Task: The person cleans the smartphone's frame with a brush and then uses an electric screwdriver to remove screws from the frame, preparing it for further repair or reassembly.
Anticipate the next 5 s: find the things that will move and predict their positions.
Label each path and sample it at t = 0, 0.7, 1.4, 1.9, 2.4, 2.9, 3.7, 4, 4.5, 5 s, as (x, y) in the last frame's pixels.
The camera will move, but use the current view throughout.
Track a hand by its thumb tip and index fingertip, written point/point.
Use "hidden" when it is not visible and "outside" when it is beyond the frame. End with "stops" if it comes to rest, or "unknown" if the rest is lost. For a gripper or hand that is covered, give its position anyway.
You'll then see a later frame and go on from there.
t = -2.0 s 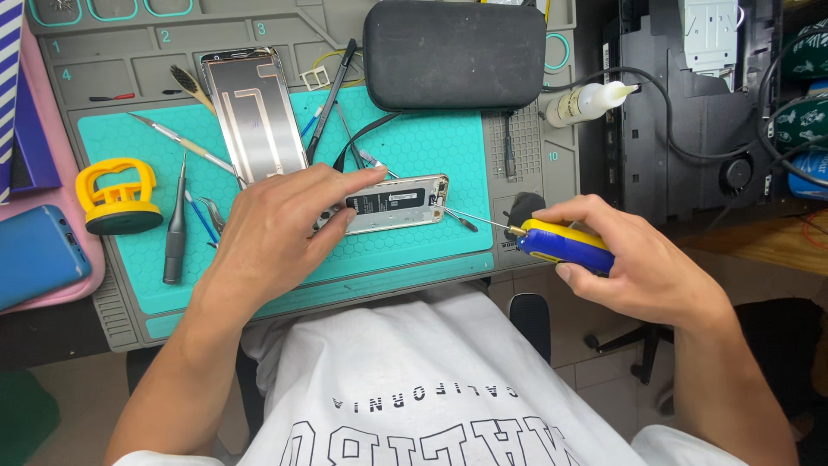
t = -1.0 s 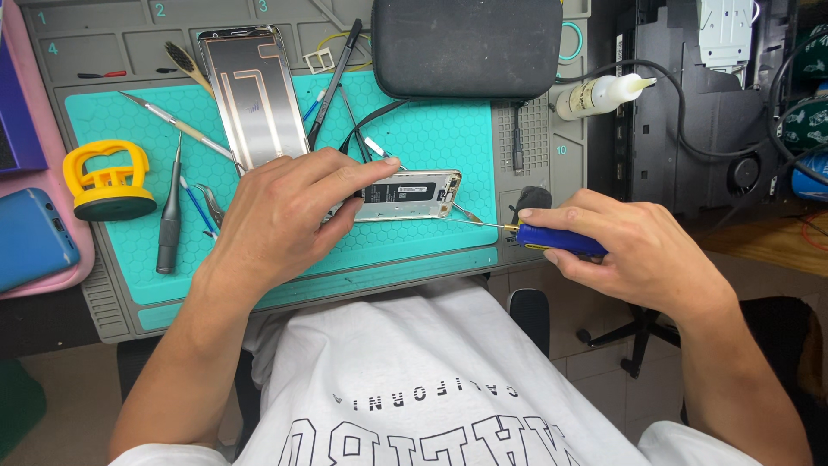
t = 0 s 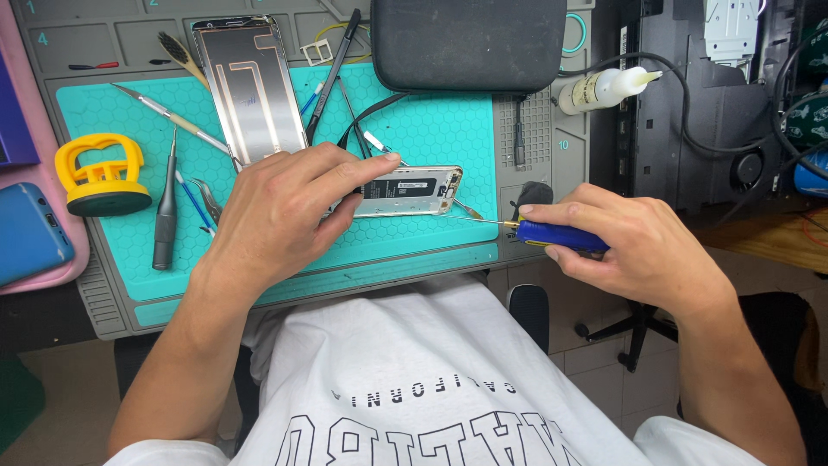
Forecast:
blue and yellow electric screwdriver: (556, 236) (557, 236) (556, 236) (559, 230) (591, 187) (566, 161) (539, 172) (586, 177) (598, 207) (588, 197)
smartphone frame with black battery: (393, 192) (392, 191) (390, 193) (387, 190) (382, 187) (371, 208) (363, 230) (396, 229) (410, 232) (391, 240)
left hand: (348, 183)/(391, 158) (342, 183)/(390, 159) (342, 184)/(390, 158) (342, 184)/(382, 157) (355, 193)/(380, 155) (342, 215)/(365, 172) (357, 254)/(369, 249) (410, 250)/(409, 257) (437, 257)/(431, 237) (406, 267)/(411, 223)
right hand: (557, 247)/(526, 209) (556, 248)/(526, 210) (554, 250)/(526, 210) (557, 261)/(567, 208) (592, 221)/(659, 180) (562, 178)/(577, 140) (552, 183)/(552, 152) (614, 188)/(600, 148) (616, 211)/(615, 183) (593, 202)/(608, 170)

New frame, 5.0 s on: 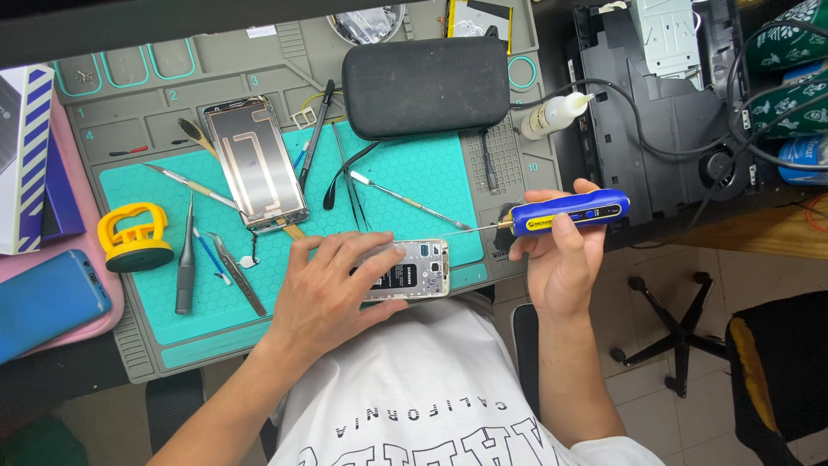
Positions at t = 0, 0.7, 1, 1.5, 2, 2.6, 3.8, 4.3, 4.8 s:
blue and yellow electric screwdriver: (563, 212) (561, 212) (567, 215) (574, 226) stops
left hand: (404, 295)/(402, 252) (383, 294)/(375, 232) (382, 292)/(386, 249) (381, 291)/(386, 261) (375, 292)/(377, 273) stops
right hand: (565, 215)/(579, 186) (565, 211)/(582, 183) (555, 219)/(595, 185) (558, 225)/(609, 192) (562, 225)/(606, 196) (558, 227)/(600, 200) stops

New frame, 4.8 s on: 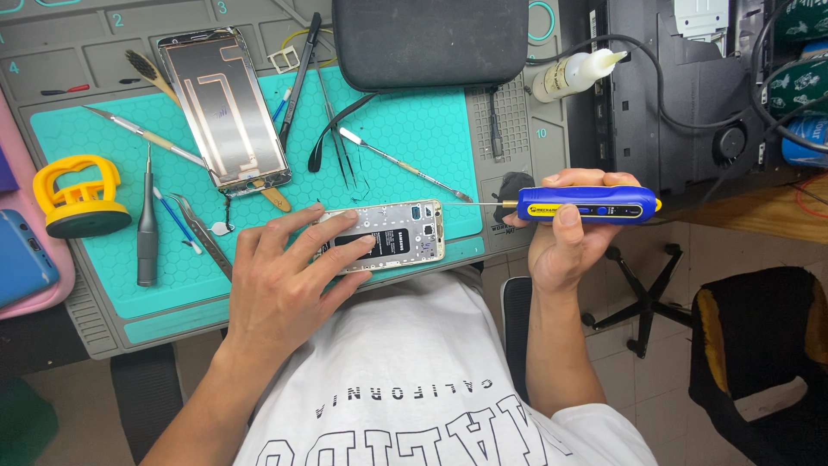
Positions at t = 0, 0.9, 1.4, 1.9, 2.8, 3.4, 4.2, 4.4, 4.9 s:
blue and yellow electric screwdriver: (580, 205) (534, 217) (532, 217) (495, 232) (516, 205) (479, 253) (548, 227) (558, 236) (560, 254)
left hand: (366, 262)/(371, 243) (351, 259)/(361, 265) (353, 259)/(360, 267) (369, 267)/(337, 229) (393, 228)/(394, 222) (442, 249)/(429, 233) (410, 247)/(416, 243) (429, 268)/(436, 259) (416, 247)/(433, 243)
right hand: (569, 208)/(614, 178) (506, 226)/(564, 193) (505, 225)/(564, 193) (510, 257)/(524, 212) (509, 222)/(506, 186) (468, 276)/(462, 222) (545, 238)/(512, 188) (564, 246)/(514, 207) (566, 265)/(519, 224)

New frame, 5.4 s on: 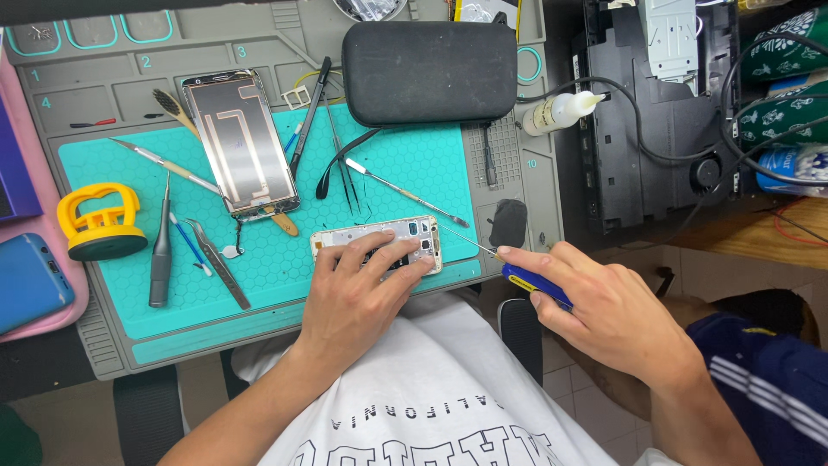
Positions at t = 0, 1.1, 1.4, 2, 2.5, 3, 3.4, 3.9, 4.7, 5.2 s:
blue and yellow electric screwdriver: (540, 283) (531, 276) (532, 273) (520, 266) (505, 265) (506, 260) (541, 273) (536, 283) stops
right hand: (539, 295)/(503, 248) (531, 289)/(497, 244) (528, 282)/(496, 243) (519, 275)/(480, 240) (500, 275)/(464, 240) (505, 272)/(467, 233) (542, 285)/(507, 243) (535, 293)/(505, 249) stops

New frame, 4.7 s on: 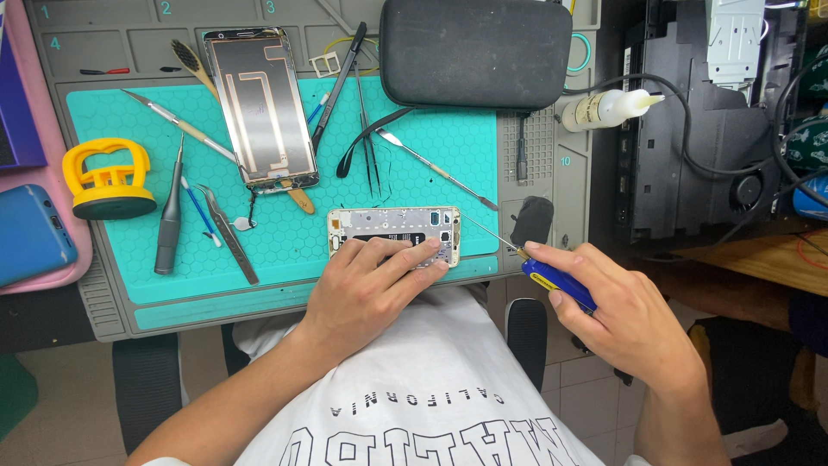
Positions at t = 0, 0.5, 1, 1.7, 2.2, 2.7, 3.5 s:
right hand: (560, 293)/(530, 246) (560, 295)/(534, 248) (556, 295)/(529, 250) (555, 296)/(530, 250) (551, 293)/(526, 247) (550, 289)/(523, 245) (542, 286)/(512, 243)

